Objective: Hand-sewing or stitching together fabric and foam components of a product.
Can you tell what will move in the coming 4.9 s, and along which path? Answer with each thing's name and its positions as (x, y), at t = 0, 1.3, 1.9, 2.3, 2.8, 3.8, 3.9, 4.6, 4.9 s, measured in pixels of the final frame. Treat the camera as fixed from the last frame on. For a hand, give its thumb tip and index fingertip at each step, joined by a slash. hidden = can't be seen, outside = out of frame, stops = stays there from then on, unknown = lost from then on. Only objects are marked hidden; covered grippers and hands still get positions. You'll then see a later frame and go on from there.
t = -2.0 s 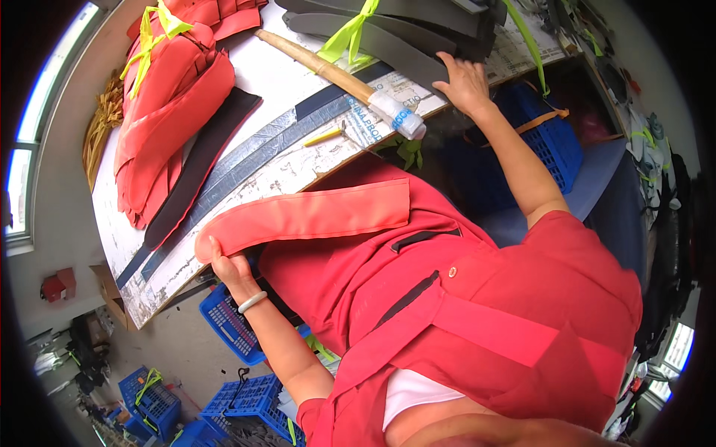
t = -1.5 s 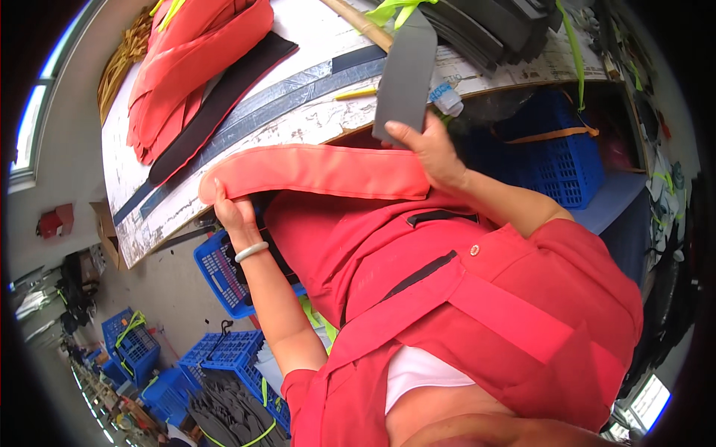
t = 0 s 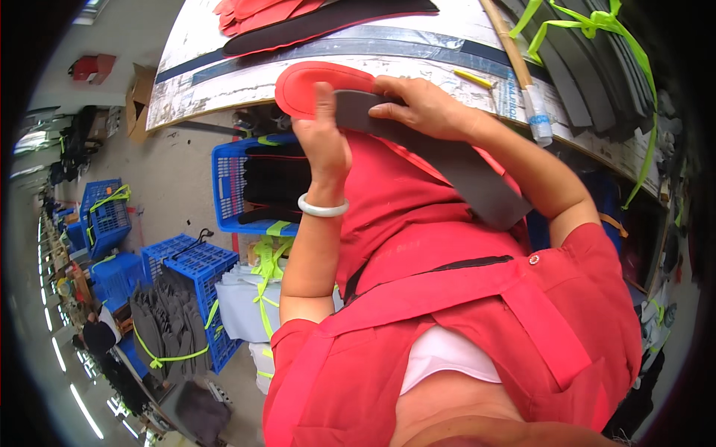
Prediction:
red and black fabric strap sleeve: (349, 78) (315, 118) (351, 141) (399, 142) (406, 150) (356, 142) (357, 142) (443, 150) (357, 118)
gray foam strip: (442, 154) (413, 184) (422, 198) (422, 199) (429, 203) (438, 187) (438, 187) (437, 184) (429, 166)
left hand: (323, 87)/(323, 78) (287, 145)/(311, 129) (335, 172)/(345, 167) (333, 181)/(342, 168) (340, 185)/(351, 175) (342, 160)/(348, 155) (343, 160)/(349, 155) (354, 148)/(354, 142) (397, 159)/(398, 157)
right hand: (380, 110)/(382, 100) (321, 140)/(335, 129) (333, 184)/(347, 166) (340, 191)/(355, 175) (346, 199)/(349, 184) (358, 169)/(355, 158) (359, 170)/(357, 159) (365, 155)/(363, 142) (369, 132)/(374, 121)

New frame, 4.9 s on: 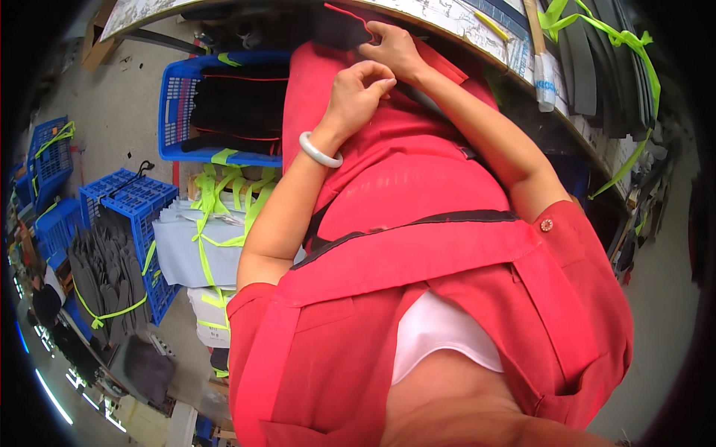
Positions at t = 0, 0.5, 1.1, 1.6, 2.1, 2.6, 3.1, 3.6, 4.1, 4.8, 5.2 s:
red and black fabric strap sleeve: (349, 31) (335, 25) (327, 20) (313, 37) (319, 40) (325, 47) (309, 47) (309, 32) (304, 41) (334, 40) (289, 48)
gray foam strip: (420, 98) (433, 106) (428, 98) (430, 121) (417, 106) (407, 102) (400, 101) (401, 102) (402, 105) (422, 126) (348, 82)
left hand: (391, 80)/(392, 79) (329, 54)/(345, 53) (331, 49)/(344, 53) (320, 81)/(319, 77) (361, 74)/(358, 68) (323, 68)/(327, 67) (341, 68)/(341, 65) (287, 26)/(323, 8) (318, 27)/(339, 19) (321, 21)/(346, 25) (331, 30)/(338, 33)
right hand: (361, 47)/(368, 39) (353, 45)/(349, 35) (354, 31)/(362, 24) (341, 57)/(341, 52) (342, 53)/(348, 42) (345, 58)/(349, 43) (344, 58)/(345, 41) (326, 46)/(324, 26) (335, 31)/outside (364, 86)/(341, 59) (355, 84)/(340, 70)

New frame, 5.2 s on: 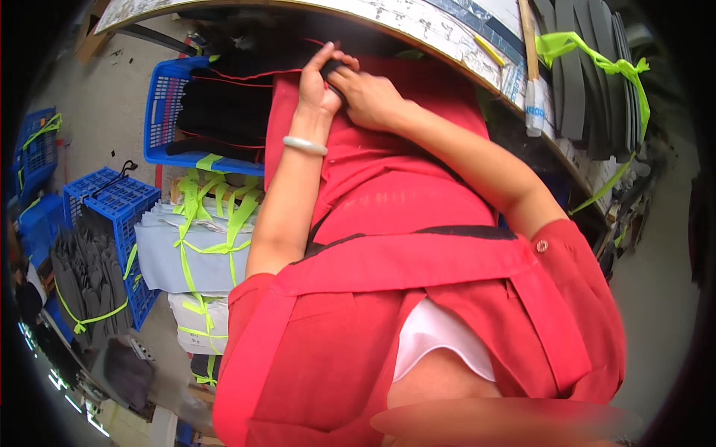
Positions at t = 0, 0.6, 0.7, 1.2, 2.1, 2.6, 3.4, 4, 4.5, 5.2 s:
red and black fabric strap sleeve: (285, 60) (282, 57) (271, 58) (274, 58) (274, 51) (279, 52) (264, 49) (255, 44) (266, 46) (265, 46)
gray foam strip: (341, 98) (345, 107) (389, 128) (345, 104) (398, 129) (340, 95) (368, 119) (321, 94) (329, 102) (378, 124)
left hand: (329, 45)/(335, 48) (318, 45)/(331, 46) (318, 45)/(324, 45) (301, 46)/(330, 44) (318, 45)/(325, 46) (312, 44)/(322, 46) (309, 50)/(314, 46) (305, 51)/(314, 48) (317, 57)/(323, 50) (309, 47)/(321, 43)
right hand: (348, 100)/(334, 86) (348, 108)/(330, 90) (334, 96)/(322, 83) (354, 113)/(329, 88) (341, 102)/(330, 89) (344, 106)/(329, 85) (332, 105)/(316, 90) (335, 106)/(315, 85) (344, 114)/(320, 86) (330, 97)/(311, 79)

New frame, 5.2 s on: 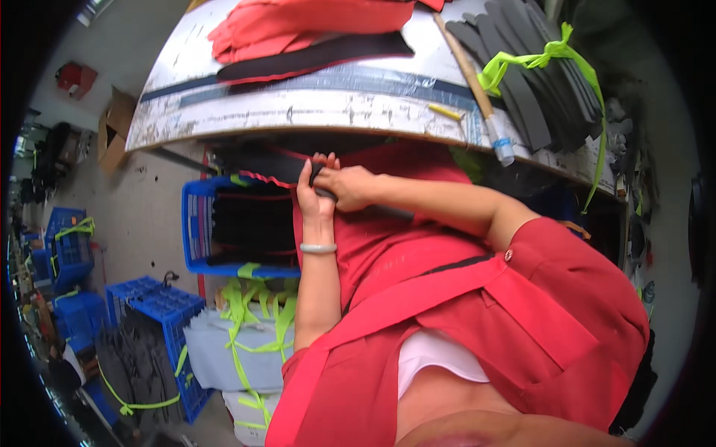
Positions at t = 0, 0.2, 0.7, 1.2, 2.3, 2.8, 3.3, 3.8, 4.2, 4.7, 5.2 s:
red and black fabric strap sleeve: (274, 168) (274, 165) (279, 165) (274, 167) (285, 172) (288, 171) (291, 171) (273, 170) (283, 166) (279, 167) (264, 170)
gray foam strip: (380, 210) (341, 201) (332, 197) (342, 201) (333, 195) (339, 198) (345, 204) (332, 199) (327, 200) (314, 197) (315, 199)
left hand: (308, 161)/(316, 156) (312, 161)/(318, 161) (309, 162)/(322, 155) (312, 167)/(314, 158) (307, 162)/(312, 160) (303, 165)/(320, 158) (301, 166)/(312, 160) (304, 166)/(307, 161) (306, 169)/(313, 163) (301, 169)/(316, 161) (291, 171)/(304, 163)
right hand: (336, 199)/(318, 188) (348, 204)/(330, 191) (346, 203)/(325, 187) (354, 206)/(328, 188) (348, 202)/(324, 188) (351, 202)/(329, 188) (359, 197)/(328, 190) (340, 189)/(317, 188) (341, 190)/(321, 187) (333, 189)/(315, 185) (337, 196)/(314, 195)

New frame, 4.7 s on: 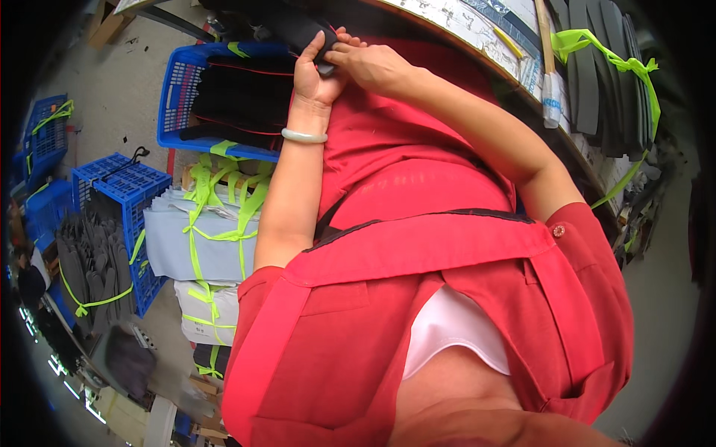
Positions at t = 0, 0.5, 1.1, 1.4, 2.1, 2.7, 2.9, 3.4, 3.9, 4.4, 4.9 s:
red and black fabric strap sleeve: (293, 27) (274, 26) (257, 33) (245, 46) (347, 35) (320, 55) (270, 39) (248, 58) (236, 69) (253, 56) (234, 61)
left hand: (321, 34)/(341, 31) (307, 34)/(325, 30) (292, 48)/(309, 38) (292, 52)/(300, 46) (370, 74)/(392, 82) (333, 76)/(348, 70) (305, 68)/(312, 63) (296, 73)/(303, 71) (293, 62)/(307, 57) (294, 67)/(308, 62) (342, 84)/(337, 68)
right hand: (351, 67)/(331, 57) (354, 75)/(327, 66) (329, 75)/(314, 74) (328, 78)/(319, 79) outside/(310, 23) (301, 28)/(307, 40) (338, 54)/(335, 41) (340, 87)/(337, 84) (348, 73)/(348, 66) (350, 119)/(371, 130) (349, 76)/(354, 76)

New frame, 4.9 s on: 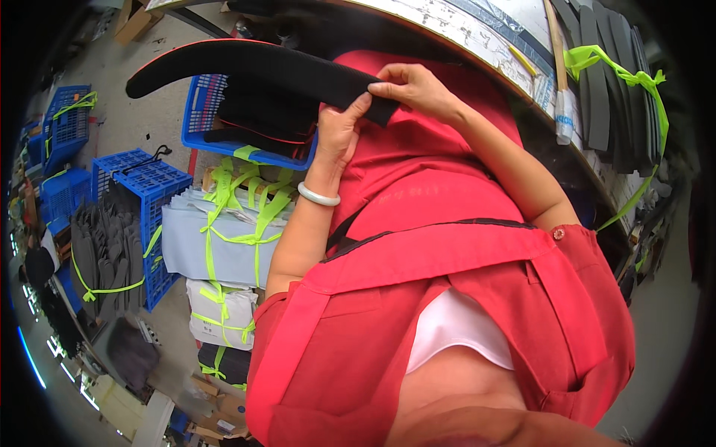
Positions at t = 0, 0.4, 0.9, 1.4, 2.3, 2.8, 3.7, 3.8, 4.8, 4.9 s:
red and black fabric strap sleeve: (268, 67) (285, 96) (345, 62) (397, 71) (459, 117) (460, 128) (396, 83) (291, 152) (379, 103) (376, 106)
left hand: (368, 95)/(363, 81) (271, 68)/(267, 65) (319, 35)/(312, 28) (338, 47)/(344, 41) (381, 74)/(383, 74) (368, 78)/(373, 77) (244, 27)/outside (53, 127)/(87, 50) (404, 89)/(407, 82) (399, 94)/(402, 86)
right hand: (375, 89)/(379, 89) (400, 133)/(409, 128) (379, 61)/(376, 53) (386, 49)/(391, 54) (374, 55)/(382, 66) (392, 69)/(392, 78) (478, 28)/(482, 26) (498, 35)/(504, 34) (440, 90)/(433, 84) (434, 92)/(428, 85)

